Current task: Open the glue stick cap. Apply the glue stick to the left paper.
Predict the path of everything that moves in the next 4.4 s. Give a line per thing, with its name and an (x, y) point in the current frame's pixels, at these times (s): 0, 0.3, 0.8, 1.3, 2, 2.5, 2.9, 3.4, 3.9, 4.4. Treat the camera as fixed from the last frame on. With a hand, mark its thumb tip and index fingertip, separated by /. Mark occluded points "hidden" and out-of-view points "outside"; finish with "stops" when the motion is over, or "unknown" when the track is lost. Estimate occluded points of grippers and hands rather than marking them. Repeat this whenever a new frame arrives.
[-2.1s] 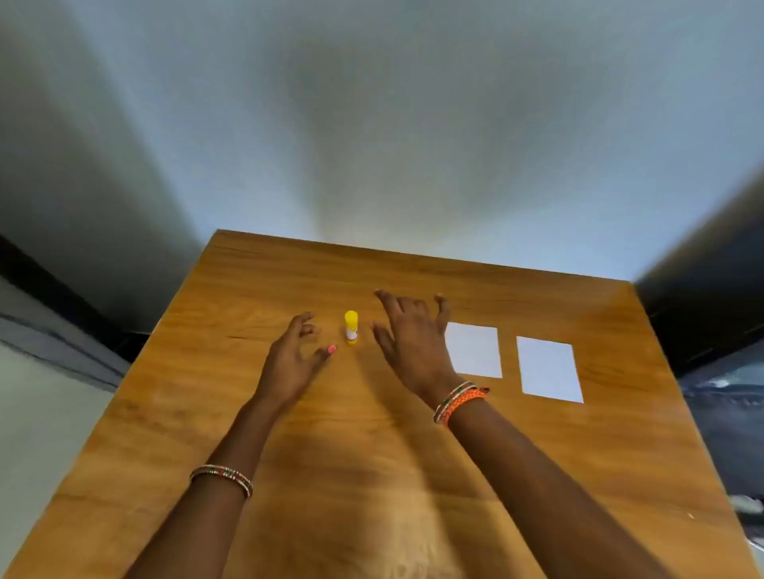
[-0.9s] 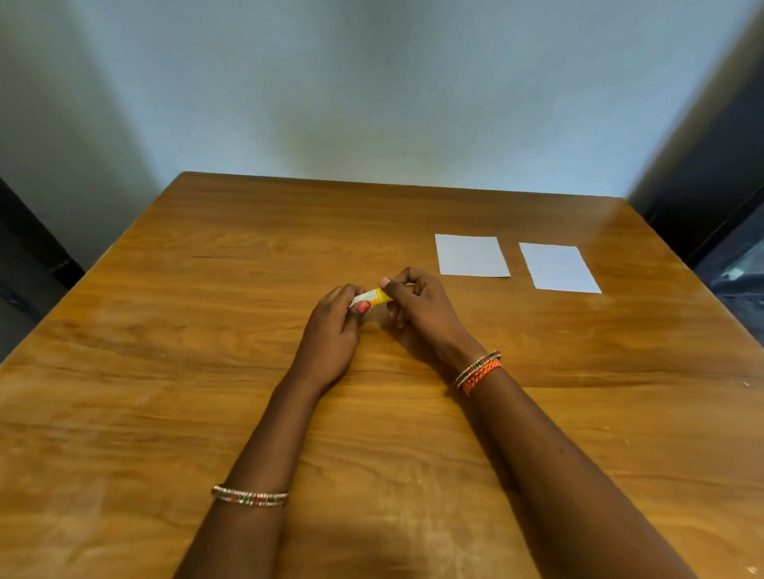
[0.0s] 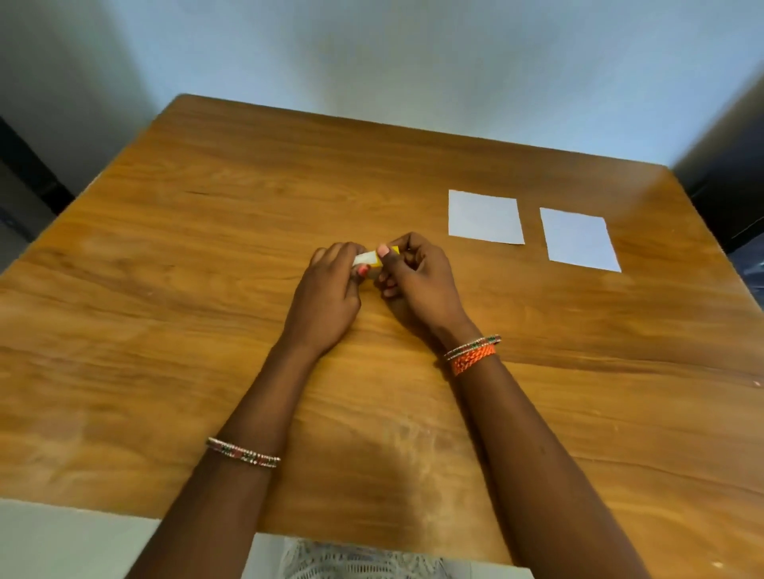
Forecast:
white glue stick with yellow base: (363, 260) (362, 259) (371, 271) (379, 272) (377, 270) (348, 265) (338, 246) (334, 239) (421, 222) (409, 219)
yellow glue stick cap: (388, 254) (389, 256) (393, 269) (399, 275) (401, 273) (431, 256) (377, 251) hidden hidden hidden
left hand: (356, 266)/(364, 254) (362, 262)/(366, 251) (367, 272)/(377, 281) (377, 275)/(386, 271) (369, 266)/(377, 273) (341, 247)/(357, 277) (340, 240)/(347, 238) (338, 235)/(334, 226) (425, 214)/(431, 214) (409, 221)/(408, 205)
right hand: (380, 245)/(384, 255) (381, 245)/(384, 251) (398, 256)/(396, 258) (397, 256)/(403, 265) (398, 266)/(400, 258) (430, 254)/(431, 232) (367, 246)/(379, 239) (361, 234)/(379, 220) (428, 247)/(450, 240) (426, 246)/(440, 228)

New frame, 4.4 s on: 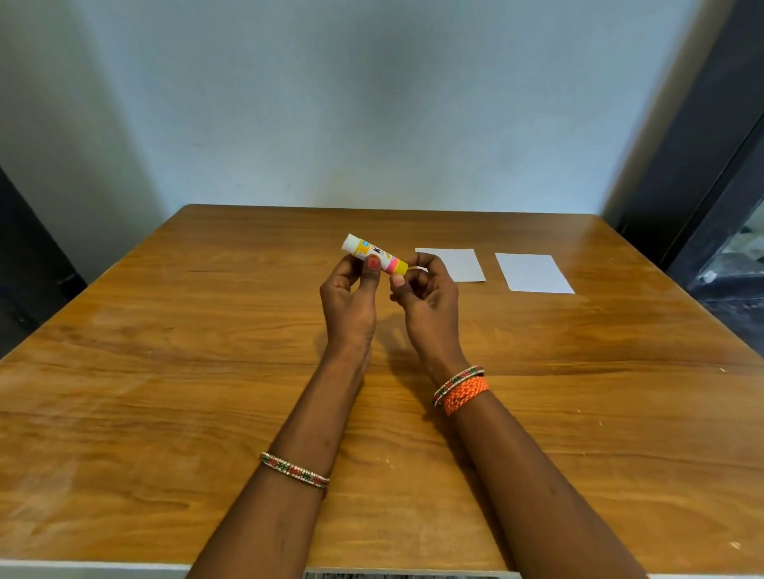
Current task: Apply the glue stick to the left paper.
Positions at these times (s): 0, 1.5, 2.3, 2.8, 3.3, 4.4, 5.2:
right hand: (392, 275)/(401, 257) (400, 265)/(400, 260) (381, 280)/(397, 266) (381, 274)/(387, 267) (399, 267)/(387, 290) (386, 287)/(402, 269) (390, 279)/(398, 279)

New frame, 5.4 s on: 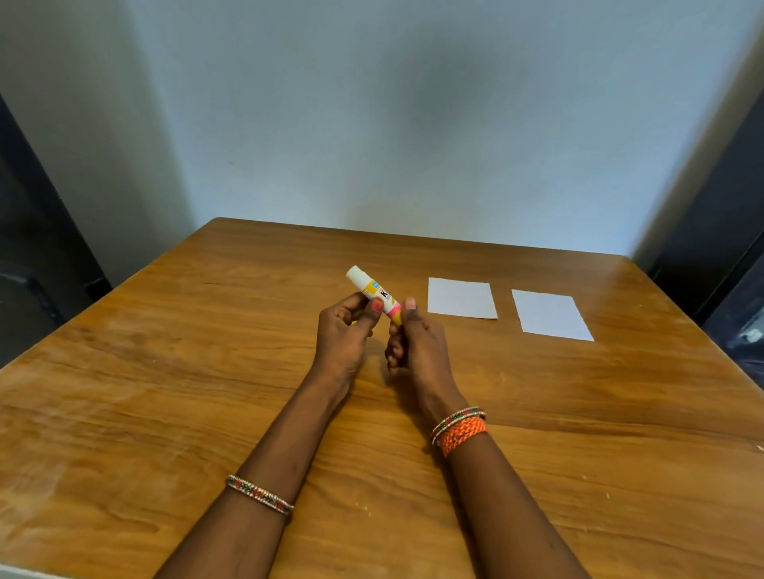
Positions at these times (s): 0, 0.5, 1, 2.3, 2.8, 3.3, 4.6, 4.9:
white glue stick with yellow base: (376, 295) (376, 290) (388, 296) (449, 302) (539, 300) (502, 305) (395, 314) (383, 317)
white paper square: (461, 298) (461, 298) (461, 298) (461, 298) (465, 296) (447, 355) (409, 385) (409, 385)
left hand: (379, 299)/(381, 284) (381, 296)/(385, 286) (390, 302)/(394, 289) (437, 323)/(429, 296) (458, 282)/(457, 268) (454, 370)/(445, 343) (388, 383)/(378, 360) (387, 382)/(380, 359)
right hand: (408, 296)/(388, 328) (398, 302)/(396, 306) (420, 296)/(398, 326) (458, 287)/(457, 295) (532, 291)/(525, 286) (499, 294)/(491, 300) (380, 317)/(385, 318) (369, 322)/(376, 321)

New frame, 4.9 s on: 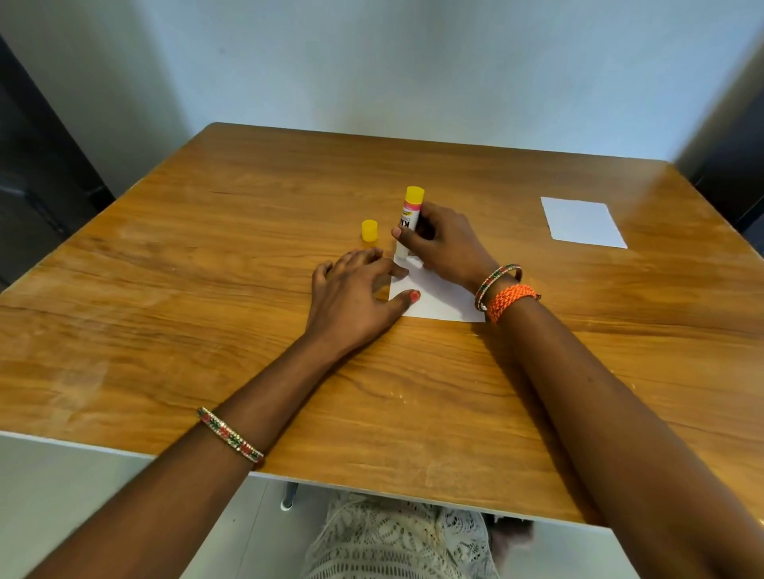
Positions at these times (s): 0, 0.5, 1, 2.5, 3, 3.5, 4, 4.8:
white glue stick with yellow base: (408, 222) (402, 224) (405, 226) (484, 233) (490, 232) (492, 252) (494, 265) (530, 254)
left hand: (414, 288)/(405, 266) (416, 286)/(405, 264) (416, 286)/(403, 263) (416, 284)/(402, 264) (417, 284)/(403, 265) (416, 285)/(401, 264) (416, 284)/(402, 264) (415, 291)/(396, 280)
right hand: (394, 227)/(400, 227) (392, 232)/(392, 229) (395, 233)/(395, 228) (473, 237)/(471, 226) (475, 233)/(476, 227) (477, 253)/(477, 247) (478, 267)/(478, 262) (520, 247)/(506, 254)

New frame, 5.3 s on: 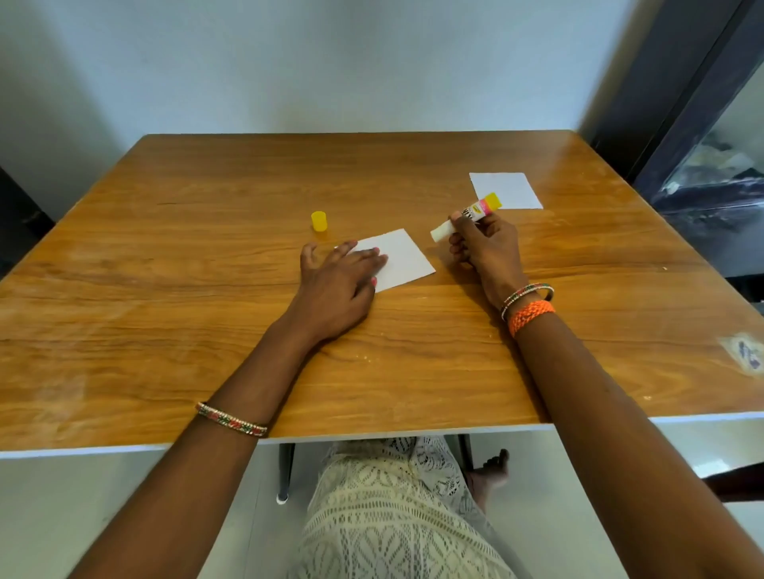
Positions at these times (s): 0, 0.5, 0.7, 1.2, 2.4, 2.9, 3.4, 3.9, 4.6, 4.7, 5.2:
white glue stick with yellow base: (466, 217) (444, 220) (421, 212) (412, 210) (430, 248) (452, 232) (433, 230) (434, 246) (433, 265) (439, 260) (445, 245)
white paper square: (387, 260) (383, 271) (384, 270) (384, 270) (384, 270) (384, 276) stops
right hand: (457, 211)/(453, 217) (432, 221)/(437, 213) (412, 214)/(413, 208) (402, 213)/(405, 208) (416, 249)/(414, 245) (443, 225)/(438, 232) (423, 229)/(424, 220) (421, 246)/(420, 242) (421, 262)/(413, 267) (429, 255)/(417, 265) (449, 246)/(440, 223)

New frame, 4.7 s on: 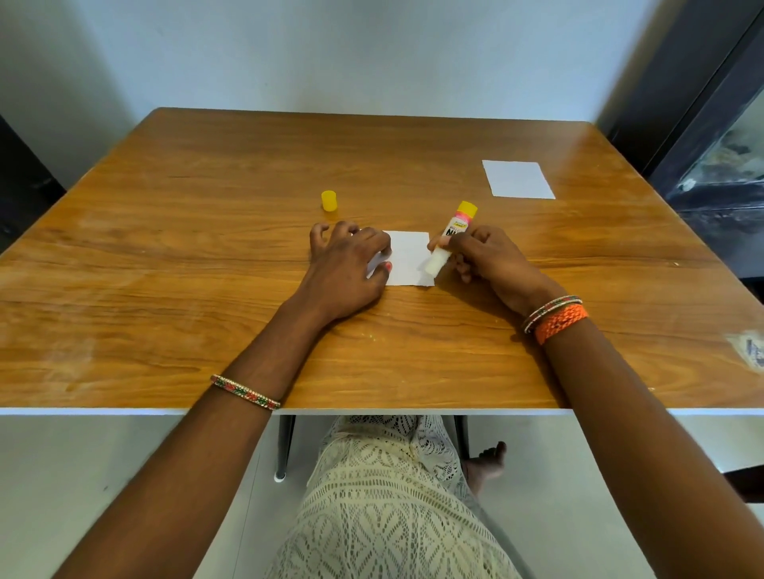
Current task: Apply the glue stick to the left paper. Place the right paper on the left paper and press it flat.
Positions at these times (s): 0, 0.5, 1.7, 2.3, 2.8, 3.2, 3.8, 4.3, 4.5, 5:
white glue stick with yellow base: (450, 239) (457, 225) (369, 168) (377, 165) (408, 187) (394, 188) (362, 162) (351, 159) (350, 159) (351, 150)
white paper square: (394, 258) (394, 258) (394, 258) (394, 258) (439, 236) stops
left hand: (389, 260)/(390, 250) (392, 261)/(392, 245) (302, 179)/(305, 173) (350, 173)/(363, 174) (375, 198)/(372, 181) (362, 193)/(364, 176) (336, 201)/(323, 185) (336, 201)/(324, 188) (337, 200)/(322, 187) (365, 180)/(368, 158)
right hand: (438, 237)/(427, 246) (459, 229)/(451, 206) (368, 188)/(375, 170) (428, 151)/(437, 142) (423, 189)/(430, 166) (395, 199)/(397, 184) (358, 172)/(363, 154) (350, 172)/(359, 155) (349, 172)/(357, 154) (413, 228)/(419, 215)

